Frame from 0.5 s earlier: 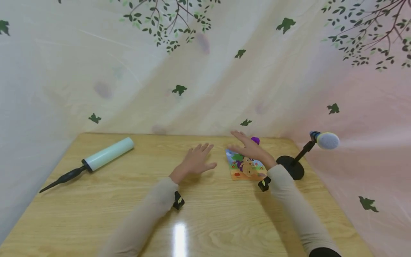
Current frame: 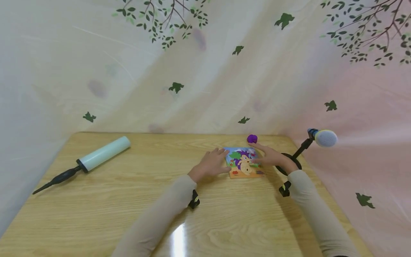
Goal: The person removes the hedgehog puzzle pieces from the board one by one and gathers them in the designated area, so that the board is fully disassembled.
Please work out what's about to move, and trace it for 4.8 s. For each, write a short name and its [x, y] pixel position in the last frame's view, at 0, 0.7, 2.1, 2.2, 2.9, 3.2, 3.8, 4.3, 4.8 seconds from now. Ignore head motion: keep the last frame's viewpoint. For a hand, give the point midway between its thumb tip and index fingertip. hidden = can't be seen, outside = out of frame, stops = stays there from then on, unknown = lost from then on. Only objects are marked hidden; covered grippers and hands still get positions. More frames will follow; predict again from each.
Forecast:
hedgehog puzzle board: [243, 163] [240, 163] [167, 171] [162, 171] [157, 170] stops
white and purple puzzle piece: [251, 153] [247, 153] [178, 159] [175, 159] [169, 159] stops
green and purple puzzle piece: [241, 153] [237, 154] [166, 160] [163, 160] [158, 159] stops
blue and green puzzle piece: [231, 154] [227, 154] [155, 160] [152, 161] [146, 160] stops
left hand: [230, 159] [229, 165] [153, 175] [149, 175] [143, 173] stops
right hand: [250, 152] [250, 161] [182, 168] [178, 169] [171, 165] [168, 161] stops

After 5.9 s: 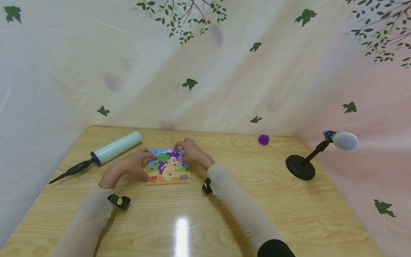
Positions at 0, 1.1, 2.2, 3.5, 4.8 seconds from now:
white and purple puzzle piece: [180, 153] [180, 153] [191, 149] [245, 152] [245, 153]
right hand: [177, 156] [176, 157] [189, 151] [243, 153] [243, 154]

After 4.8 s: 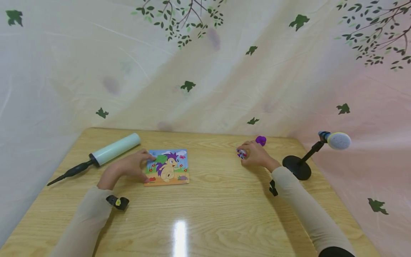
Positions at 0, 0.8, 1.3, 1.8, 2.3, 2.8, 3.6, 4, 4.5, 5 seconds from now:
right hand: [240, 155] [227, 153] [198, 155] [176, 158] [169, 158] stops

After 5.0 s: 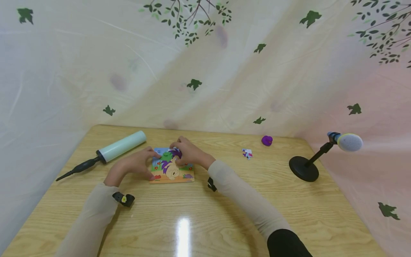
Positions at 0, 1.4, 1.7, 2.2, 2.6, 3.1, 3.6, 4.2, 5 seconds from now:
green and purple puzzle piece: [173, 153] [173, 154] [173, 154] [173, 153] [174, 152] [183, 152] [198, 153] [219, 152] [232, 152]
right hand: [173, 155] [173, 155] [173, 155] [174, 154] [175, 154] [184, 153] [200, 154] [221, 154] [233, 153]

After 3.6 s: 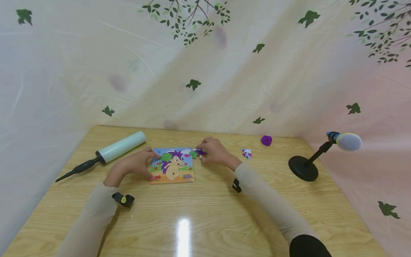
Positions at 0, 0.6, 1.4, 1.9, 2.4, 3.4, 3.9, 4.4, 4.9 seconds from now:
green and purple puzzle piece: [198, 153] [219, 153] [231, 152] [233, 151] stops
right hand: [199, 154] [221, 154] [233, 153] [233, 153] [235, 153] [229, 152] [205, 152] [178, 154] [167, 156]

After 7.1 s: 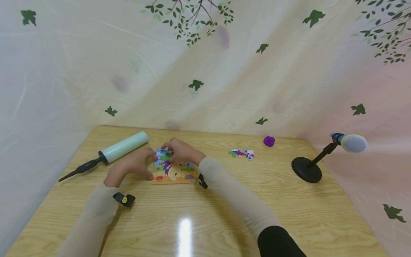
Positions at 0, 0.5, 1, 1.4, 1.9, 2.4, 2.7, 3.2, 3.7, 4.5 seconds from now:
blue and green puzzle piece: [164, 154] [164, 154] [164, 155] [164, 155] [168, 155] [176, 154] [185, 153] [207, 154] [221, 153] [224, 153]
right hand: [165, 155] [165, 156] [164, 158] [164, 159] [169, 158] [176, 156] [186, 155] [207, 154] [221, 154] [224, 154]

